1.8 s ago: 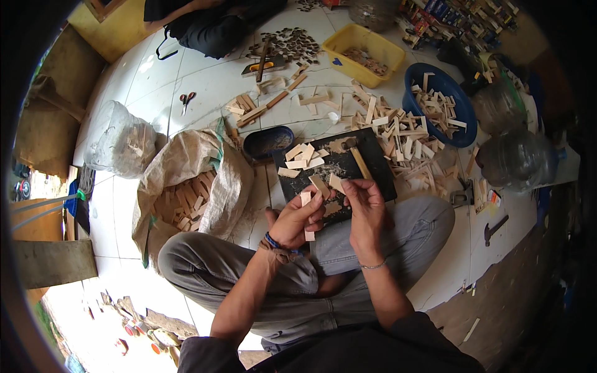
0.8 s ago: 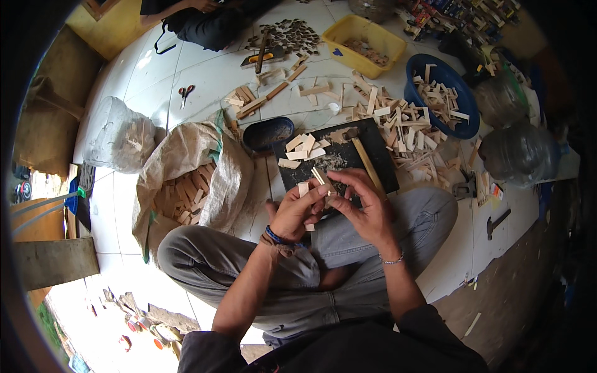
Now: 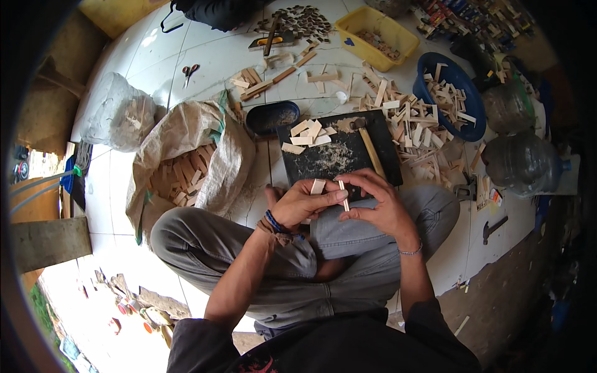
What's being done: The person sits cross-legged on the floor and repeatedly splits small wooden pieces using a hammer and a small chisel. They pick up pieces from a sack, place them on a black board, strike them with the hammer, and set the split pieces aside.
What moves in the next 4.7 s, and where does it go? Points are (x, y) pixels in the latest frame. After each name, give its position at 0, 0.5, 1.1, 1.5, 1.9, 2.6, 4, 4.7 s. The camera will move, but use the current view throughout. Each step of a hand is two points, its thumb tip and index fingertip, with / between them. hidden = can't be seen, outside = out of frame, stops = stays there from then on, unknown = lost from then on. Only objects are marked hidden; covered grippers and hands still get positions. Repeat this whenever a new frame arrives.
flat pale wooden slat: (344, 195) (347, 188) (361, 174) (366, 178) (355, 187) stops
flat pale wooden slat: (341, 195) (345, 188) (355, 174) stops
small wooden block: (318, 186) (319, 187) (335, 183) (346, 181) (347, 185) (345, 184) (344, 181) hidden
left hand: (342, 193)/(345, 194) (343, 190)/(346, 182) (312, 158)/(314, 145) (346, 192)/(347, 174) (347, 196)/(348, 177) (344, 194)/(347, 170) (331, 177)/(337, 164) (344, 178)/(347, 172)
right hand: (343, 218)/(341, 179) (347, 207)/(351, 170) (364, 180)/(368, 167) (373, 179)/(365, 173) (358, 186)/(355, 181) (359, 185)/(354, 179) (356, 181)/(352, 176) (355, 180)/(354, 176)

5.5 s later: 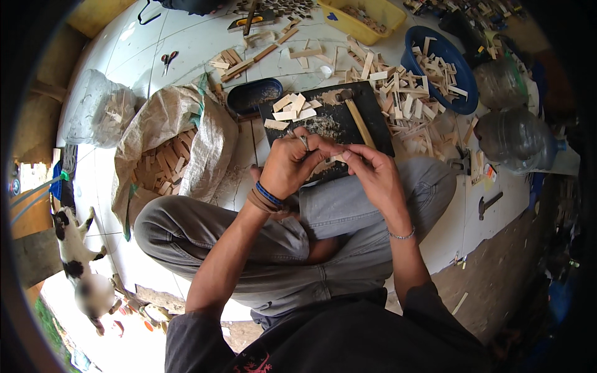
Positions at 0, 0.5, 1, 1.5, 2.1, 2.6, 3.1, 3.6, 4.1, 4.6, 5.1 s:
wooden-handled hammer: (358, 121) (358, 121) (373, 125) (370, 179) (367, 177) (368, 178) (378, 142) (355, 114) (358, 112) stops
left hand: (328, 154)/(337, 148) (324, 158)/(330, 143) (329, 158)/(322, 137) (328, 157)/(321, 139) (327, 157)/(319, 141) (329, 157)/(320, 140) (330, 156)/(321, 140) (330, 157)/(325, 135) (343, 168)/(339, 141) (342, 166)/(339, 145) (343, 165)/(339, 139)
right hand: (344, 154)/(343, 150) (355, 146)/(356, 138) (393, 172)/(394, 159) (395, 221)/(396, 192) (395, 222)/(395, 195) (397, 221)/(396, 195) (388, 195)/(388, 178) (351, 150)/(352, 160) (355, 147)/(358, 160) stops

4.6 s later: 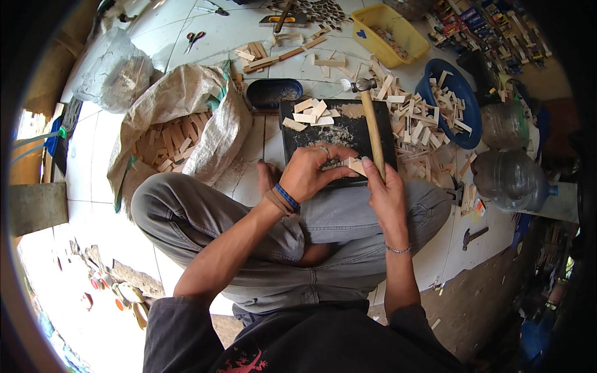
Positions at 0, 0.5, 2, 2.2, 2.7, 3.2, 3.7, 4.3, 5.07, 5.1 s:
wooden-handled hammer: (373, 129) (375, 126) (378, 126) (378, 127) (379, 127) (375, 125) (371, 127) (373, 125) (391, 182) (396, 179)
right hand: (367, 160)/(364, 174) (367, 160)/(367, 173) (371, 158)/(367, 174) (371, 159)/(367, 174) (370, 162)/(375, 177) (367, 162)/(374, 175) (363, 161)/(370, 175) (373, 161)/(375, 166) (403, 233)/(409, 204) (404, 232)/(410, 204)

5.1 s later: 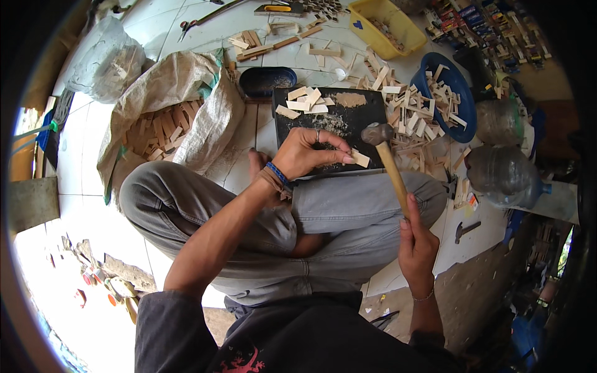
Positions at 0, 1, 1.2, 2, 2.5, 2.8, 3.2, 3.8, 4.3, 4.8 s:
wooden-handled hammer: (391, 169) (382, 174) (379, 178) (379, 177) (438, 188) (438, 179) (424, 158) (401, 114) stops
flat pale wooden slat: (360, 159) (357, 156) (357, 157) (358, 155) (359, 154) (359, 154) (360, 153) (378, 175) (376, 174) (373, 172)
small wooden block: hidden (342, 152) (343, 152) (344, 152) (344, 152) (343, 151) (345, 150) (366, 167) (364, 166) (361, 163)
left hand: (347, 160)/(346, 153) (347, 164)/(350, 141) (345, 163)/(346, 129) (346, 161)/(342, 133) (346, 162)/(341, 133) (346, 162)/(342, 133) (346, 162)/(343, 141) (360, 180)/(370, 158) (358, 180)/(367, 155) (356, 176)/(363, 153)
right hand: (398, 223)/(405, 195) (393, 219)/(400, 191) (390, 222)/(397, 194) (396, 227)/(405, 201) (402, 228)/(418, 203) (406, 229)/(423, 205) (404, 198)/(410, 180) (387, 166)/(374, 178) (386, 165)/(375, 178) (382, 162)/(372, 175)

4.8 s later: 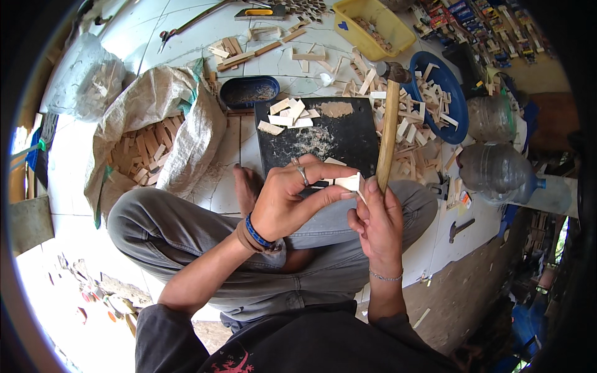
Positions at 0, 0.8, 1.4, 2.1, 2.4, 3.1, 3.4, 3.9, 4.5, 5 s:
wooden-handled hammer: (389, 129) (363, 122) (347, 131) stops
flat pale wooden slat: (361, 189) (337, 164) (337, 164) (342, 160) (346, 166) (346, 172) (346, 170) (345, 167) stops
small wooden block: (348, 183) (311, 172) (288, 165) (298, 164) (310, 166) (334, 179) (335, 179) (335, 175) (328, 173) (330, 172)
left hand: (343, 197)/(350, 173) (304, 162)/(318, 145) (281, 151)/(292, 136) (301, 175)/(304, 164) (310, 179)/(311, 160) (332, 188)/(332, 171) (333, 188)/(332, 168) (325, 190)/(333, 157) (306, 134)/(324, 119) (308, 132)/(310, 118)
right hand: (370, 179)/(360, 193) (362, 151)/(350, 158) (353, 160)/(363, 147) (340, 163)/(339, 157) (343, 170)/(340, 164) (344, 173)/(342, 172) (346, 173)/(344, 171) (344, 164)/(344, 169) (334, 165)/(337, 170) (337, 164)/(339, 168)

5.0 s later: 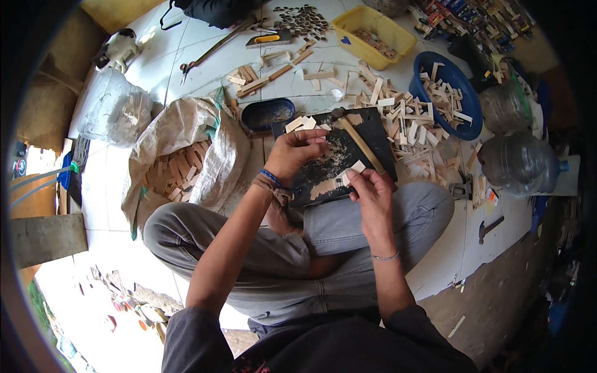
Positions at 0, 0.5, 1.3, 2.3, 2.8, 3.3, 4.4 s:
left hand: (322, 146)/(324, 132) (313, 138)/(314, 124) (321, 153)/(327, 142) (335, 178)/(338, 172) stops

